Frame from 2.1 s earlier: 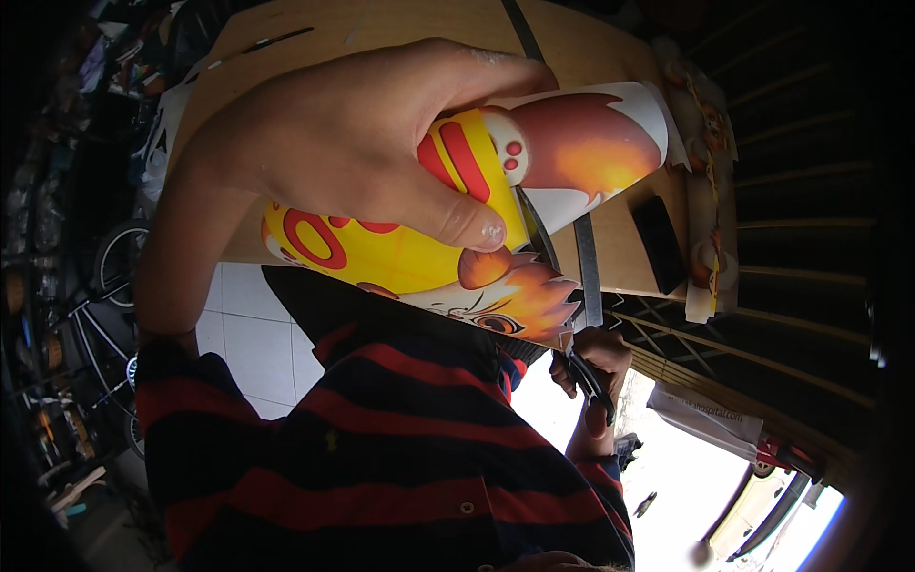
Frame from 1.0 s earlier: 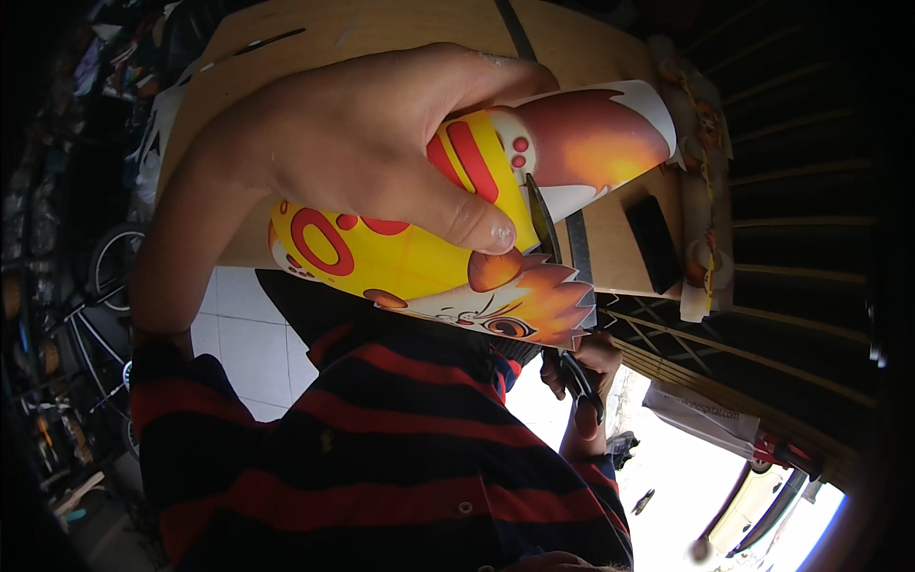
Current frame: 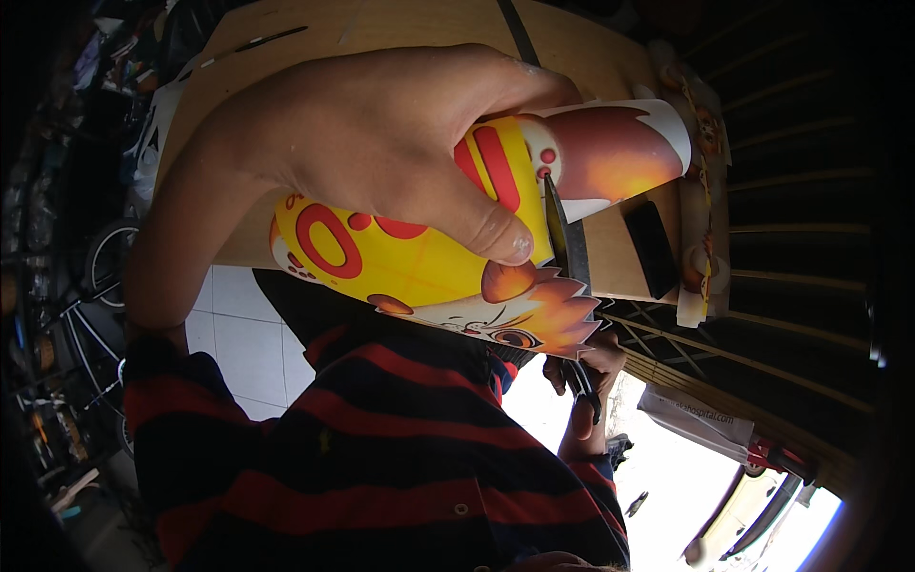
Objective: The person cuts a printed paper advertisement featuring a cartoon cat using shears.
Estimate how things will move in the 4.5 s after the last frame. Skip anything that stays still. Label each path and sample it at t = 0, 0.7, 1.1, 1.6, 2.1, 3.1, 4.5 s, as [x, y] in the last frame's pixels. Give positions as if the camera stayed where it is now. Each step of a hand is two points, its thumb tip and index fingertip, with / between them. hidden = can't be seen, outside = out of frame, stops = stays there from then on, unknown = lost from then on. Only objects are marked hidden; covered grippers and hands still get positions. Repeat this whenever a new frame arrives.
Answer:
printed cartoon cat paper advertisement: [455, 265] [464, 246] [466, 212] [464, 183] [449, 116] [423, 95] [457, 150]
black-handled shears: [575, 363] [575, 351] [572, 325] [567, 305] [550, 246] [540, 237] [559, 309]
left hand: [521, 270]/[550, 159] [527, 253]/[544, 147] [516, 224]/[537, 135] [527, 199]/[549, 114] [494, 126]/[526, 55] [495, 100]/[542, 27] [512, 103]/[527, 5]
right hand: [578, 442]/[551, 363] [587, 426]/[552, 353] [572, 371]/[555, 345] [591, 398]/[550, 330] [580, 349]/[546, 288] [566, 351]/[535, 276] [572, 412]/[526, 308]

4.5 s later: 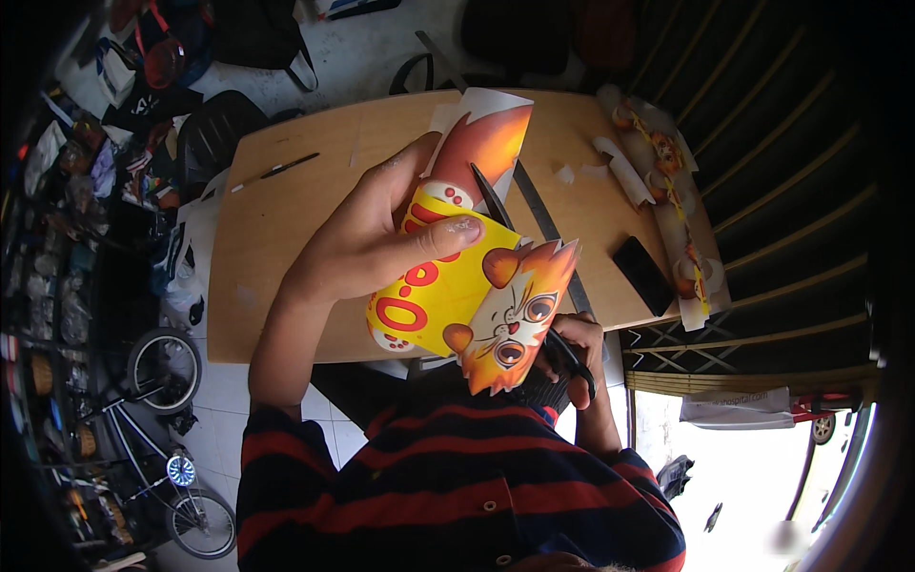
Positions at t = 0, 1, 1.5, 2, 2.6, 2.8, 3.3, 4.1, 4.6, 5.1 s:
printed cartoon cat paper advertisement: [457, 263] [486, 305] [486, 301] [479, 290] [481, 282] [491, 276] [491, 277] [492, 285] [489, 296] [487, 301]
black-handled shears: [555, 340] [574, 366] [552, 360] [545, 356] [549, 362] [565, 384] [548, 376] [546, 382] [556, 391] [496, 266]
left hand: [476, 238]/[473, 162] [492, 285]/[479, 235] [481, 272]/[474, 244] [481, 260]/[473, 241] [471, 250]/[459, 223] [471, 263]/[463, 223] [477, 267]/[467, 233] [474, 277]/[474, 256] [476, 283]/[475, 263] [475, 290]/[475, 271]
right hand: [583, 407]/[533, 348] [605, 424]/[553, 367] [597, 426]/[541, 369] [590, 419]/[538, 365] [594, 415]/[530, 373] [585, 415]/[521, 372] [576, 417]/[522, 365] [573, 426]/[521, 373] [572, 425]/[536, 360] [563, 421]/[533, 355]

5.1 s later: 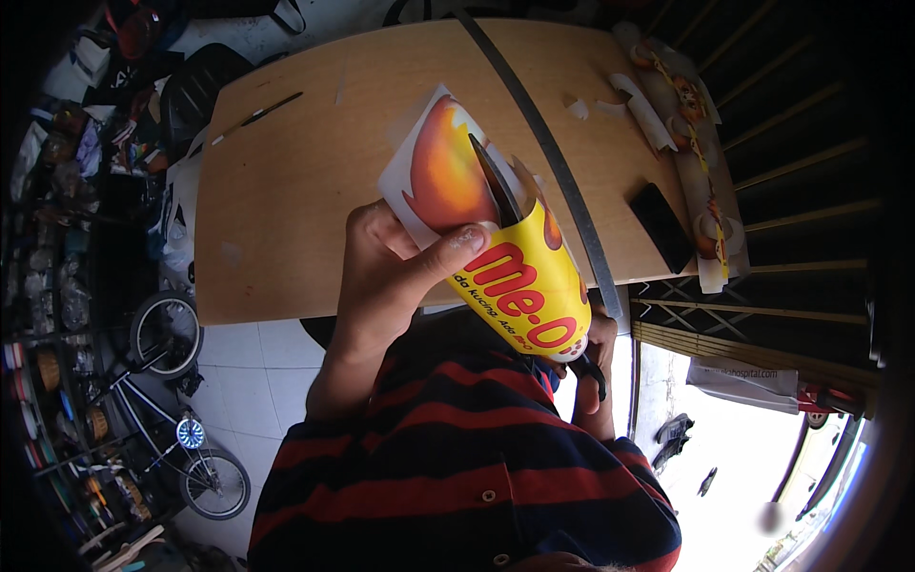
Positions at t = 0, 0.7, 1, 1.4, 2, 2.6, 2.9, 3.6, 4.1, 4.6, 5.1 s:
printed cartoon cat paper advertisement: [493, 255] [498, 252] [488, 253] [486, 266] [501, 267] [507, 278] [491, 270] [497, 291] [497, 297] [503, 292] [515, 283]
black-handled shears: [508, 207] [512, 212] [499, 223] [509, 238] [513, 223] [517, 231] [502, 230] [512, 246] [519, 251] [523, 248] [532, 238]
left hand: [478, 240]/[480, 215] [454, 216]/[429, 157] [447, 182]/[418, 153] [447, 201]/[434, 201] [445, 208]/[432, 208] [456, 222]/[446, 216] [448, 199]/[438, 198] [446, 242]/[443, 228] [451, 248]/[447, 236] [461, 247]/[456, 233] [482, 241]/[474, 221]
right hand: [575, 397]/[547, 314] [572, 402]/[549, 321] [575, 400]/[550, 322] [579, 401]/[542, 332] [575, 401]/[537, 336] [575, 403]/[539, 336] [578, 400]/[544, 334] [584, 412]/[544, 354] [564, 415]/[538, 351] [574, 415]/[536, 351] [594, 408]/[546, 345]

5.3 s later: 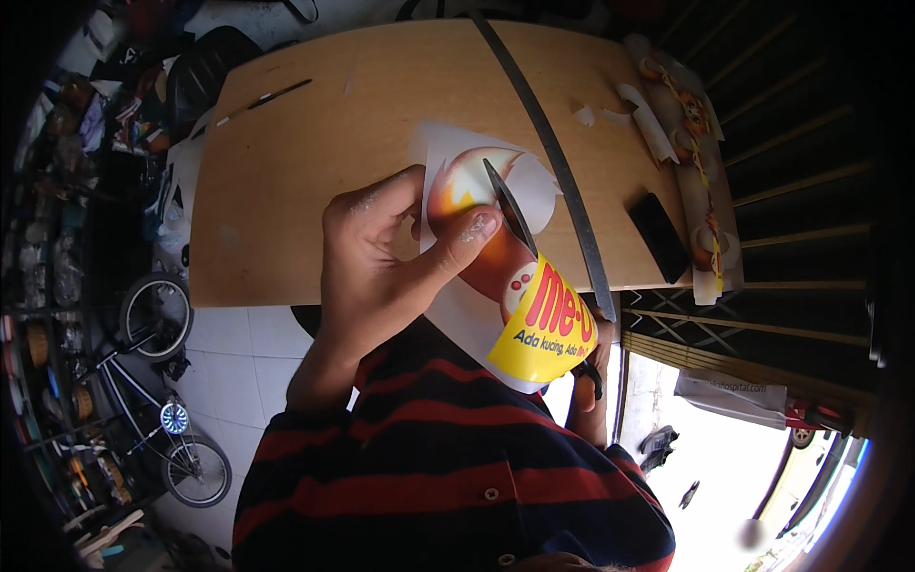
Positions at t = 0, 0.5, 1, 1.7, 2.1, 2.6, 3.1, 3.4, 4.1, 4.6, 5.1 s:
printed cartoon cat paper advertisement: [515, 279] [519, 246] [528, 240] [528, 234] [519, 240] [495, 257] [507, 240] [477, 270] [430, 260] [519, 202] [525, 181]
black-handled shears: [526, 240] [529, 215] [528, 211] [518, 207] [515, 211] [512, 237] [547, 209] [555, 227] [517, 229] [546, 161] [559, 147]
left hand: [488, 215]/[469, 212] [495, 226]/[496, 216] [499, 232]/[498, 227] [504, 236]/[493, 217] [496, 236]/[488, 216] [461, 247]/[453, 214] [477, 186]/[470, 166] [469, 185]/[457, 191] [444, 208]/[429, 192] [424, 231]/[462, 153] [455, 198]/[501, 153]
right hand: [595, 408]/[544, 344] [592, 400]/[540, 346] [590, 402]/[539, 349] [585, 404]/[535, 349] [586, 396]/[540, 347] [587, 401]/[541, 347] [606, 392]/[563, 327] [603, 403]/[567, 333] [607, 422]/[559, 343] [595, 397]/[569, 313] [581, 384]/[574, 299]

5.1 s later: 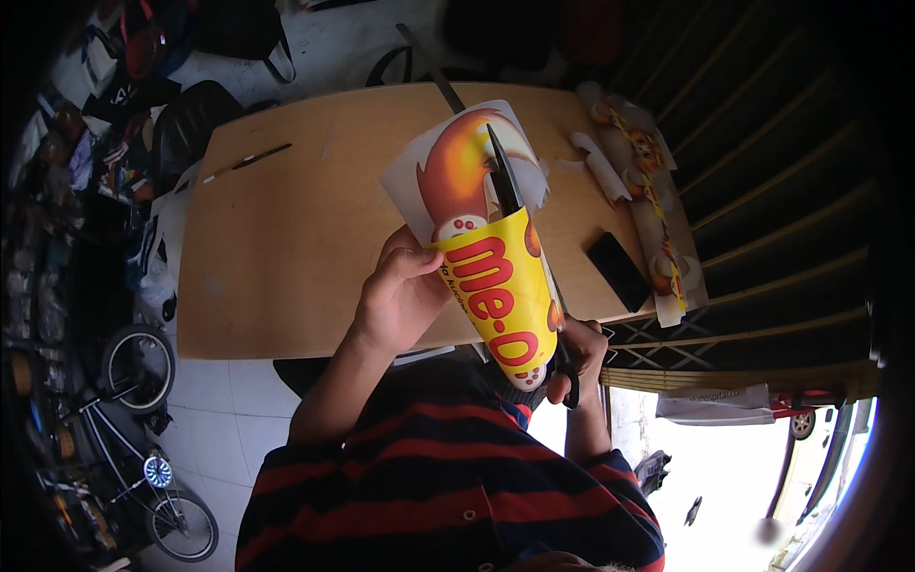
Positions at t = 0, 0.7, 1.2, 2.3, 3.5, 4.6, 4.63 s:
printed cartoon cat paper advertisement: [479, 236] [488, 243] [466, 238] [437, 249] [444, 242] [427, 241] [432, 241]
black-handled shears: [510, 203] [506, 202] [486, 194] [520, 289] [529, 274] [541, 282] [543, 282]
left hand: [422, 255]/[459, 215] [423, 229]/[471, 207] [406, 239]/[472, 212] [412, 292]/[423, 228] [434, 275]/[438, 219] [446, 190]/[455, 143] [450, 183]/[458, 142]
right hand: [548, 405]/[536, 335] [525, 403]/[537, 340] [496, 389]/[529, 336] [567, 429]/[524, 356] [566, 441]/[534, 359] [590, 457]/[544, 368] [593, 454]/[546, 368]

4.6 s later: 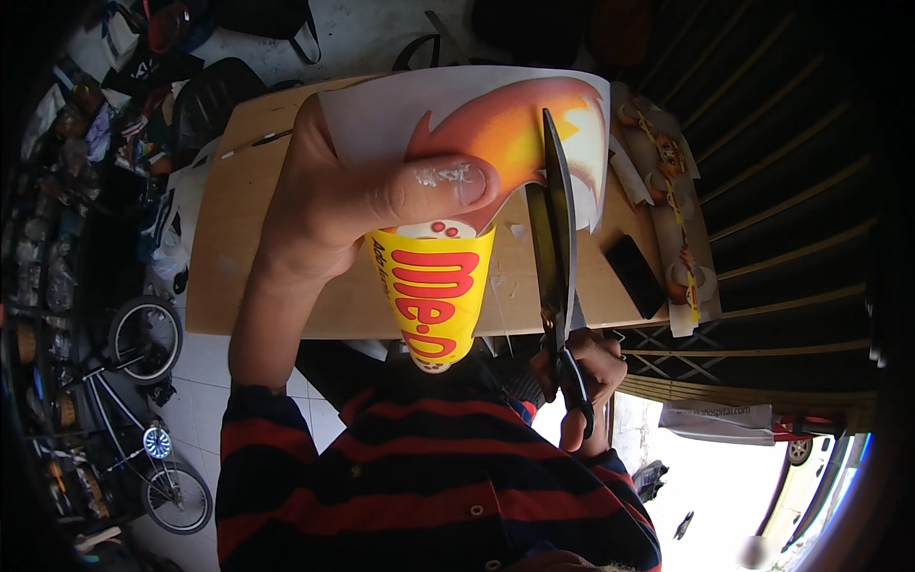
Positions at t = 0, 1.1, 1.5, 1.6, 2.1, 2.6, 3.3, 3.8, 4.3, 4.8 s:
printed cartoon cat paper advertisement: [450, 226] [451, 166] [448, 171] [449, 173] [450, 176] [454, 179] [454, 180] [454, 183] [445, 182] [443, 186]
black-handled shears: [559, 279] [562, 293] [557, 293] [551, 287] [554, 290] [546, 289] [544, 291] stops
left hand: [473, 168]/[483, 128] [496, 194]/[501, 140] [499, 195]/[499, 147] [497, 194]/[500, 152] [498, 202]/[501, 166] [500, 204]/[496, 175] [499, 207]/[499, 178] [488, 213]/[486, 183] [483, 217]/[482, 192] [483, 224]/[482, 203]
right hand: [595, 457]/[555, 365] [573, 426]/[549, 357] [591, 443]/[552, 363] [572, 443]/[544, 360] [572, 445]/[550, 363] [561, 444]/[543, 359] [559, 436]/[542, 361] [575, 437]/[549, 360] [573, 434]/[553, 359] [571, 427]/[555, 353]

